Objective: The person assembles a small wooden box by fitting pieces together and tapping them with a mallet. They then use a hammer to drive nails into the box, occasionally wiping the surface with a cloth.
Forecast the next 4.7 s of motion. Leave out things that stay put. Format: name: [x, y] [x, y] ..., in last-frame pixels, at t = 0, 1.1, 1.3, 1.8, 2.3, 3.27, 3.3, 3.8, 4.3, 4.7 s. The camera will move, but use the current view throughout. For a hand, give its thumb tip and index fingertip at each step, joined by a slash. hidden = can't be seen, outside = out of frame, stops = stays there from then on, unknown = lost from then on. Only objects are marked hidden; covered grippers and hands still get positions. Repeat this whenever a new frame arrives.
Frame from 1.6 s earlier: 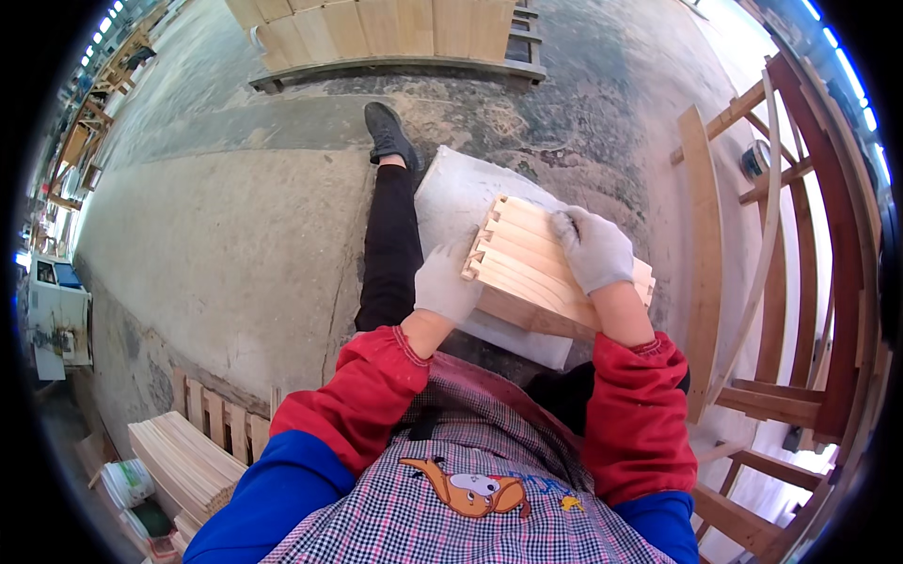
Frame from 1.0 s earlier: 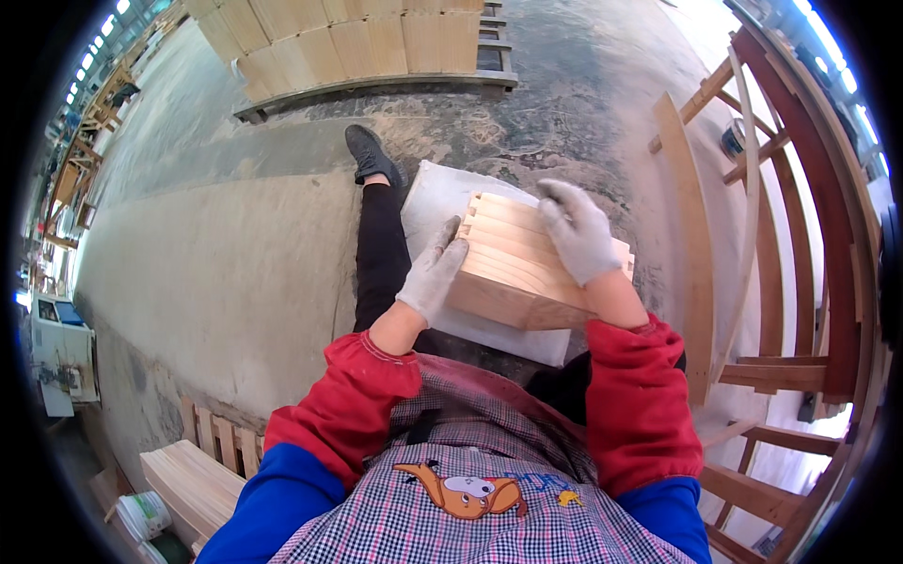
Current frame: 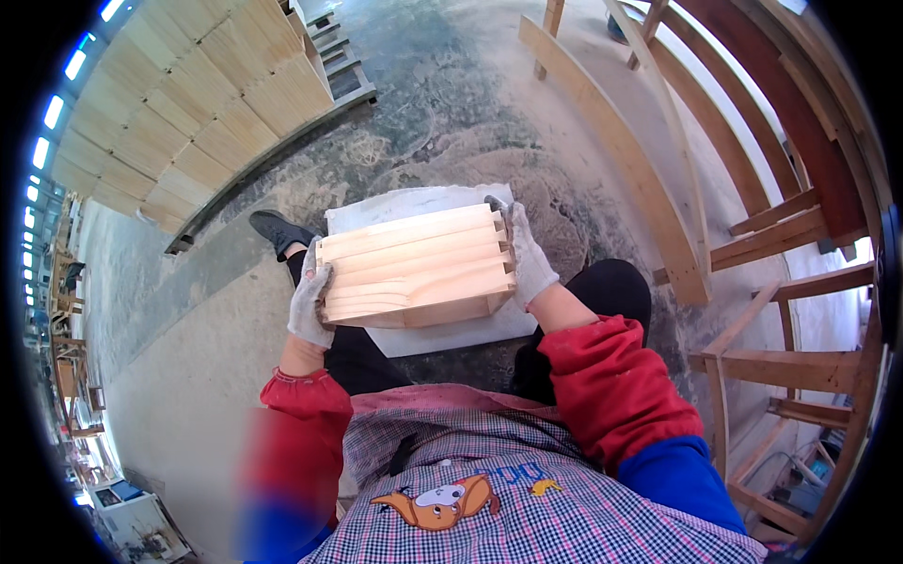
dovetailed wooden box frame: [415, 268] [408, 268] [418, 264] [424, 265] [419, 269] [414, 233] [414, 231] [400, 232] stops
red-headed mallet with wooden handle: hidden hidden [820, 306] [581, 287] [559, 288] [538, 278] [538, 277] [606, 134] [591, 96] [545, 159]
left hand: [325, 268]/[322, 242] [322, 259]/[321, 231] [331, 255]/[331, 228] [336, 257]/[328, 229] [332, 263]/[328, 238] [330, 223]/[323, 204] [331, 221]/[322, 201] [426, 203]/[398, 162] unknown
right hand: [514, 208]/[483, 215] [878, 325]/[873, 295] [802, 331]/[787, 336] [582, 322]/[584, 312] [558, 315]/[559, 317] [527, 291]/[532, 291] [528, 289]/[533, 291] [604, 236]/[617, 180] [613, 211]/[619, 183] [575, 217]/[588, 202]

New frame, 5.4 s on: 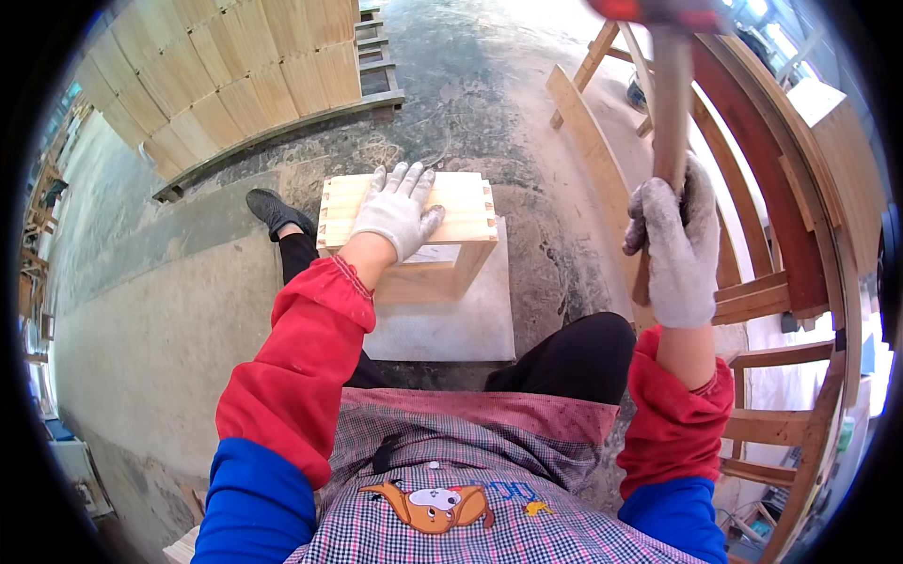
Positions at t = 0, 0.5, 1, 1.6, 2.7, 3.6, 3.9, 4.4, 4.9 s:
dovetailed wooden box frame: [411, 233] hidden hidden [408, 231] [416, 223] [419, 217] [424, 214] [423, 213] [428, 206]
red-headed mallet with wooden handle: [670, 99] [667, 107] [588, 130] [661, 136] [611, 166] [567, 115] [531, 193] [536, 197] [538, 23]
right hand: [645, 184]/[645, 159] [651, 192]/[649, 196] [605, 222]/[612, 212] [623, 246]/[628, 239] [577, 253]/[586, 249] [583, 205]/[596, 208] [549, 251]/[570, 251] [549, 253]/[563, 255] [511, 208]/[520, 181]

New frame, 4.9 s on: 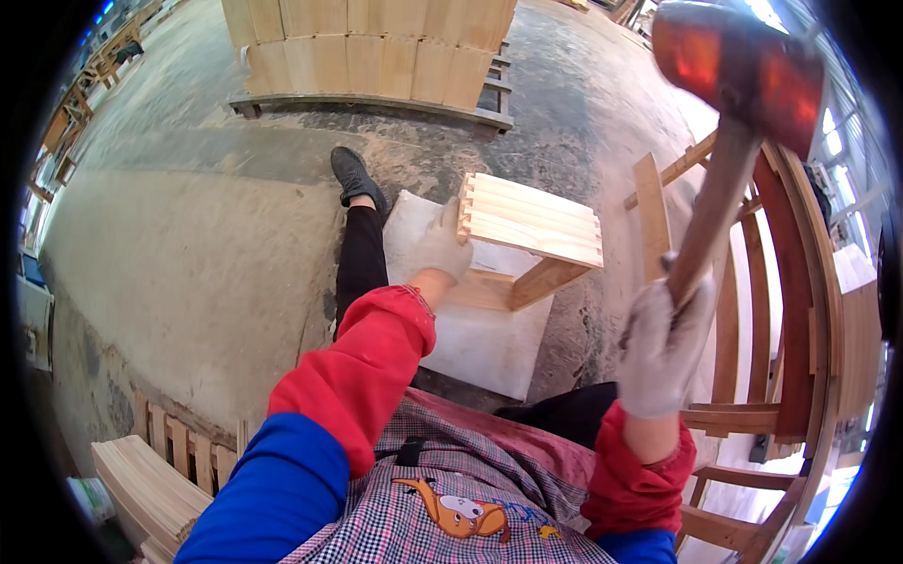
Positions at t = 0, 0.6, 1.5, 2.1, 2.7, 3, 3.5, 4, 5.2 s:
dovetailed wooden box frame: [519, 240] [532, 238] [528, 233] [527, 231] [530, 233] [533, 237] [540, 250] [522, 281] [524, 283]
red-headed mallet with wooden handle: [722, 169] [642, 169] [587, 135] [609, 118] [633, 138] [518, 232] [542, 247] [711, 202] [531, 257]
left hand: [464, 237]/[453, 197] [476, 238]/[468, 199] [472, 230]/[470, 201] [471, 230]/[469, 205] [474, 230]/[470, 207] [471, 231]/[467, 202] [483, 228]/[476, 211] [462, 261]/[456, 239] [457, 263]/[457, 247]
right hand: [649, 289]/[658, 270] [592, 287]/[603, 272] [594, 222]/[600, 223] [607, 201]/[606, 211] [603, 248]/[608, 249] [535, 292]/[552, 295] [556, 322]/[564, 324] [616, 337]/[620, 314] [556, 315]/[570, 316]

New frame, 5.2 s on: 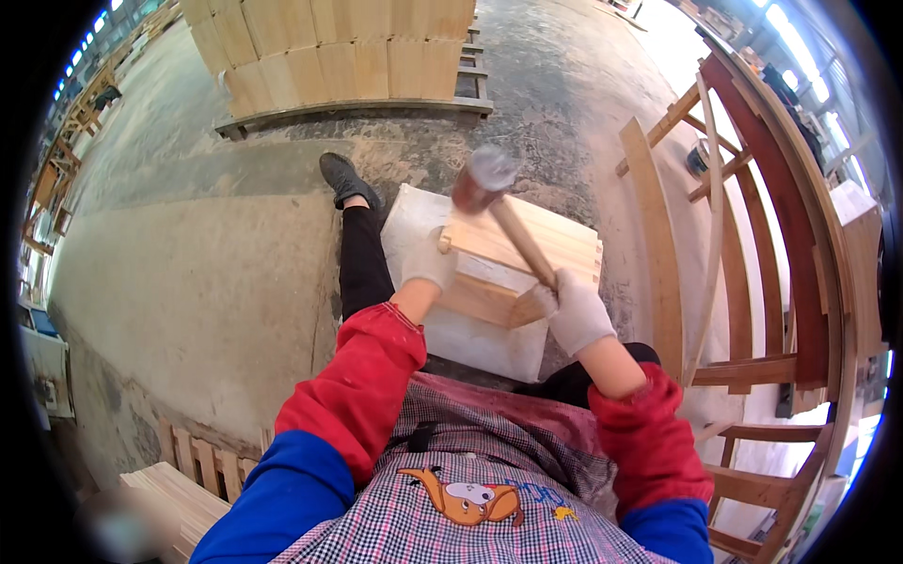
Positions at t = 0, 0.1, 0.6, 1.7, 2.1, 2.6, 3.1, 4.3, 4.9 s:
red-headed mallet with wooden handle: [514, 228] [534, 186] [536, 206] [547, 289] [539, 295] [743, 287] [710, 280] [656, 298] [685, 259]
left hand: [448, 248]/[446, 233] [444, 252]/[442, 236] [444, 253]/[437, 243] [271, 287]/[258, 262] [395, 215]/[388, 176] [553, 236]/[544, 198] [552, 236]/[544, 199] [556, 233]/[549, 199] [558, 233]/[552, 201]
right hand: [547, 281]/[562, 280] [566, 252]/[580, 260] [564, 269]/[575, 275] [555, 353]/[567, 351] [543, 359]/[549, 352] [674, 370]/[672, 365] [670, 352]/[679, 354] [658, 353]/[666, 359] [671, 326]/[674, 333]

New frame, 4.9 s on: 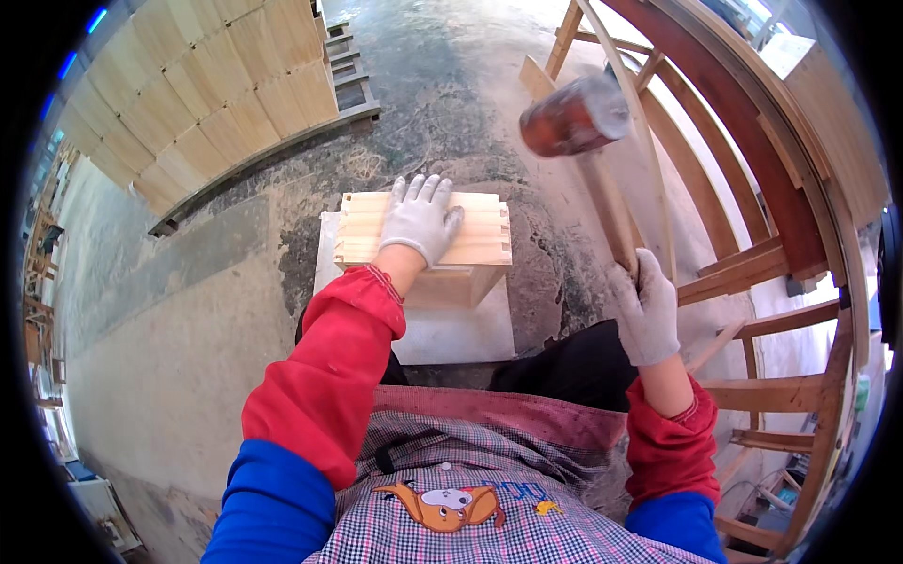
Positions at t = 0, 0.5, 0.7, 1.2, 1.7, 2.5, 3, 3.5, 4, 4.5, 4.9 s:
dovetailed wooden box frame: [425, 247] [428, 241] [425, 239] [356, 248] [346, 242] [400, 243] [409, 250] hidden hidden hidden hidden
red-headed mallet with wooden handle: [600, 188] [591, 230] [579, 283] [484, 281] [473, 272] [521, 247] [532, 256] [646, 126] [630, 123] [600, 147] [594, 200]
left hand: [459, 210]/[444, 179] [464, 221]/[466, 196] [475, 304]/[474, 285] [449, 284]/[434, 270] [408, 240]/[405, 240] [337, 286]/[367, 271] [463, 210]/[456, 192] unknown
right hand: [607, 271]/[618, 275] [583, 270]/[582, 282] [573, 287]/[576, 299] [495, 328]/[500, 330] [487, 321]/[489, 320] [516, 305]/[521, 305] [527, 309]/[532, 311] [622, 233]/[617, 225] [624, 233]/[626, 237] [610, 252]/[620, 251] [607, 281]/[619, 277]

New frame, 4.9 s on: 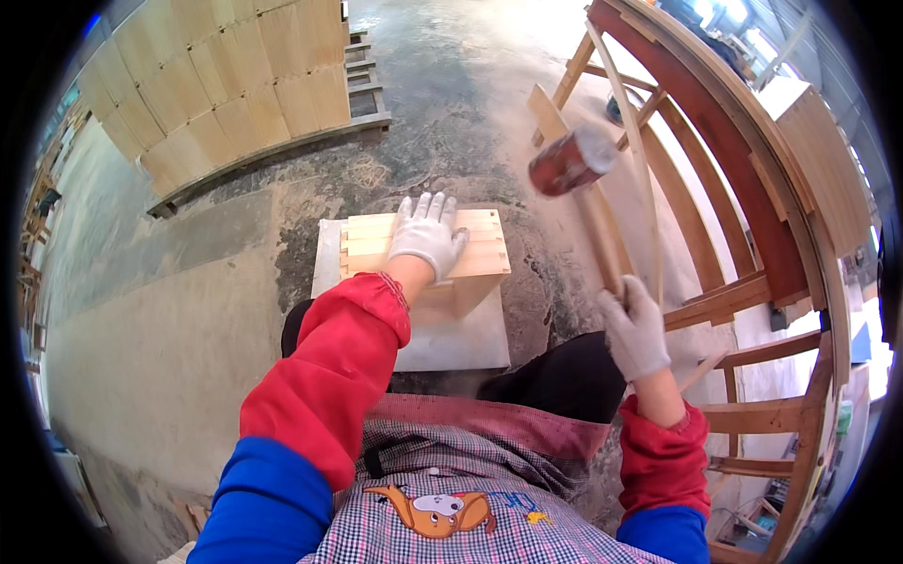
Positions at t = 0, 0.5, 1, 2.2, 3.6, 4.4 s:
dovetailed wooden box frame: hidden [422, 258] [426, 260] [434, 254] [438, 244] [439, 247]
red-headed mallet with wooden handle: [595, 223] [592, 234] [585, 251] [589, 238] [506, 216] [445, 97]
right hand: [603, 297]/[613, 295] [601, 304]/[610, 306] [599, 321]/[609, 321] [572, 299]/[584, 298] [527, 280]/[535, 270] [461, 241]/[474, 237]

